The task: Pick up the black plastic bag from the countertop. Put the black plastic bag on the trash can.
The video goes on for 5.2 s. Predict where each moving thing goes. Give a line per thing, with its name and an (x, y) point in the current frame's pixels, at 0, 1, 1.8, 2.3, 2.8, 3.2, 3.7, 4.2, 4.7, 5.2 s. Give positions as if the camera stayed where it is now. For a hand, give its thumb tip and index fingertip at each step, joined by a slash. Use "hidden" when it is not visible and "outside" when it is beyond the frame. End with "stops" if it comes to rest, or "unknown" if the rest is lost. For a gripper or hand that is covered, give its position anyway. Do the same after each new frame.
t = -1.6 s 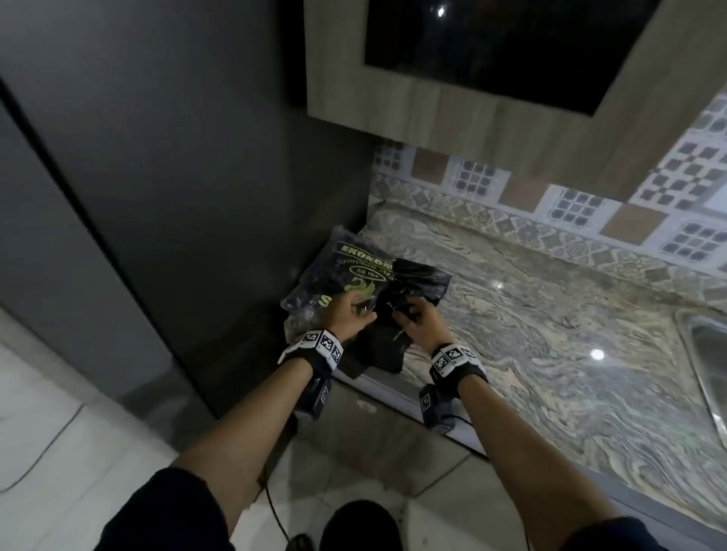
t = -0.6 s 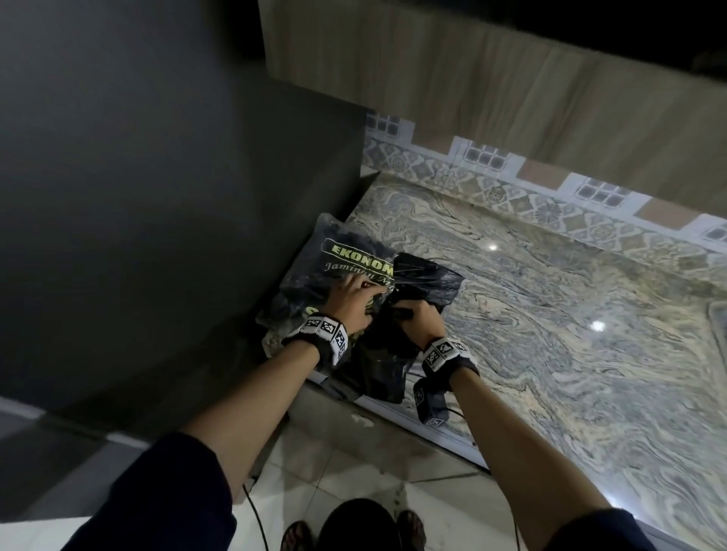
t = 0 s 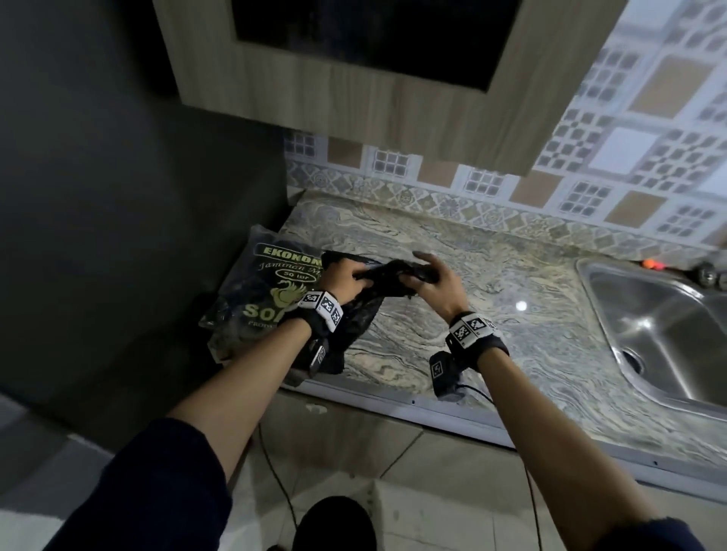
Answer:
black plastic bag: (369, 290) (374, 334) (345, 451) (367, 522) (362, 522) (338, 497) (336, 502) (338, 508) (339, 502) (334, 527)
left hand: (372, 284)/(372, 279) (310, 369)/(278, 344) (322, 444)/(316, 418) (298, 469)/(228, 400) (346, 517)/(346, 463) (321, 498)/(320, 465) (317, 520)/(318, 496) (298, 524)/(291, 508) (328, 502)/(329, 473) (321, 523)/(319, 521)
right hand: (401, 276)/(412, 253) (406, 338)/(400, 333) (365, 444)/(364, 421) (447, 450)/(465, 423) (394, 499)/(373, 453) (370, 491)/(358, 458) (360, 518)/(354, 494) (381, 521)/(380, 498) (350, 495)/(348, 474) (341, 526)/(345, 521)

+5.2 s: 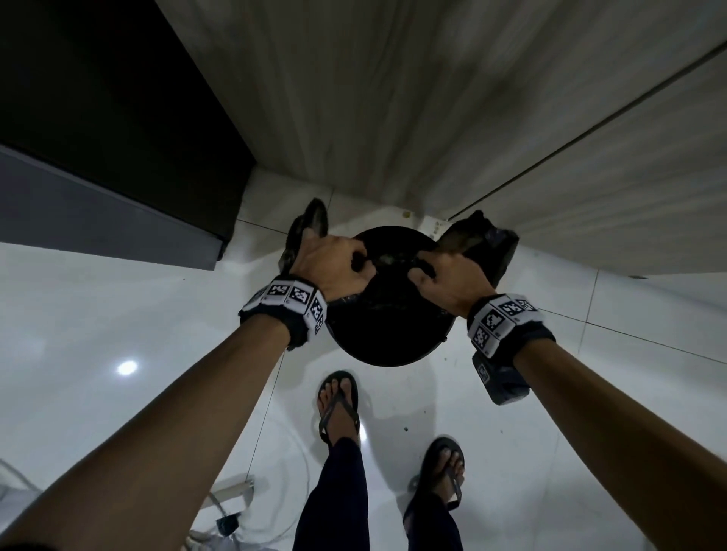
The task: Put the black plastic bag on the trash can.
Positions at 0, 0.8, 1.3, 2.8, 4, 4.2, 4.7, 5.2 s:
black plastic bag: (395, 270) (404, 297) (405, 282) (369, 274) (396, 286) (399, 289) (388, 298) (385, 305)
left hand: (372, 261)/(367, 260) (341, 295)/(339, 299) (383, 283)/(372, 261) (338, 257)/(341, 234) (384, 247)/(394, 235) (382, 249)/(389, 235) (337, 276)/(336, 261) (387, 241)/(392, 236)
right hand: (410, 270)/(415, 263) (461, 260)/(458, 264) (437, 245)/(443, 265) (365, 242)/(351, 225) (421, 250)/(408, 234) (424, 247)/(415, 229) (435, 270)/(431, 246) (422, 266)/(414, 247)

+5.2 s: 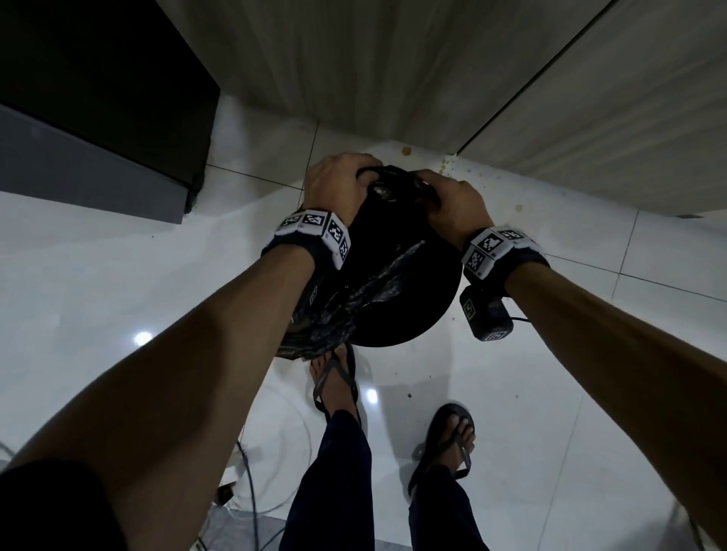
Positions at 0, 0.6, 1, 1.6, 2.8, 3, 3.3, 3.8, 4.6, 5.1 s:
black plastic bag: (375, 252) (377, 277) (389, 283) (379, 300) (409, 273) (411, 273) (402, 274) (399, 265) (413, 259) (405, 268)
left hand: (374, 166)/(381, 161) (342, 197)/(346, 192) (383, 194)/(398, 181) (366, 220)/(375, 198) (397, 198)/(414, 179) (398, 190)/(412, 180) (395, 199)/(402, 181) (351, 207)/(347, 189) (365, 193)/(372, 173) (378, 196)/(396, 174)
right hand: (421, 200)/(411, 177) (432, 214)/(430, 198) (440, 200)/(429, 190) (425, 214)/(421, 202) (472, 206)/(460, 190) (464, 210)/(452, 170) (444, 213)/(430, 182) (448, 209)/(441, 189) (466, 201)/(452, 173) (455, 199)/(446, 196)

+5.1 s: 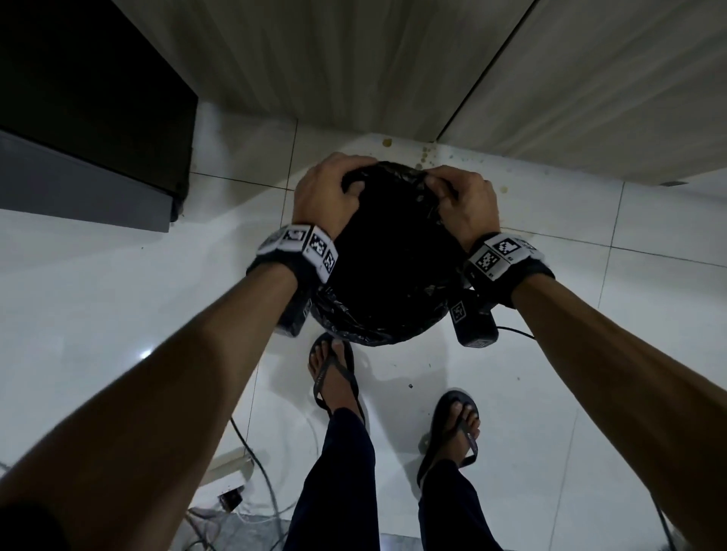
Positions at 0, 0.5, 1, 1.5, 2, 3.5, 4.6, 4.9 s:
left hand: (354, 182)/(371, 159) (345, 183)/(358, 172) (325, 197)/(330, 185) (346, 183)/(360, 168) (346, 185)/(352, 175) (332, 196)/(337, 187) (370, 173)/(371, 170) (349, 190)/(350, 193)
right hand: (432, 179)/(423, 178) (446, 195)/(428, 186) (443, 188)/(435, 174) (454, 178)/(442, 177) (397, 196)/(408, 174) (446, 214)/(442, 181) (419, 185)/(408, 158) (430, 199)/(427, 186)

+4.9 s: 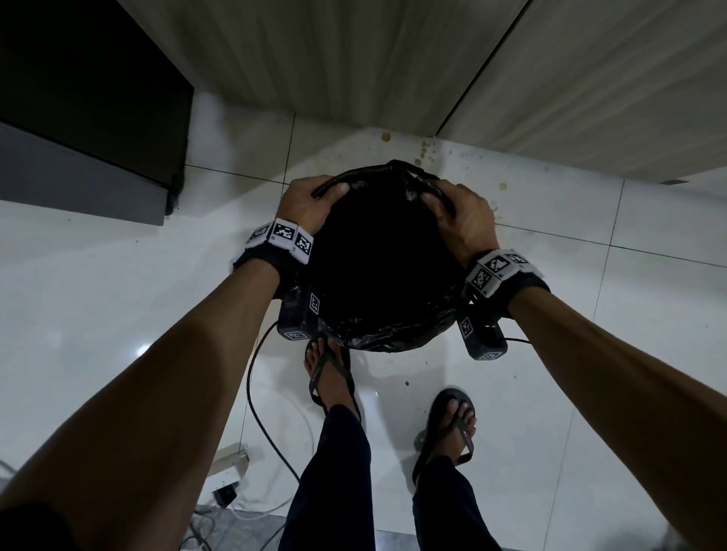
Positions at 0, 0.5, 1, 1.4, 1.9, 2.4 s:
black plastic bag: (384, 256) (380, 260) (378, 266) (360, 243) (229, 131) (193, 98)
round black trash can: (384, 258) (380, 264) (378, 272) (357, 247) (214, 125) (174, 89)
left hand: (345, 184)/(347, 188) (307, 249)/(301, 230) (302, 280)/(280, 233) (290, 260)/(270, 209) (169, 155)/(136, 107) (113, 110)/(93, 61)
right hand: (427, 194)/(425, 181) (451, 234)/(454, 197) (458, 268)/(467, 204) (438, 253)/(440, 182) (298, 128)/(295, 62) (264, 95)/(253, 27)

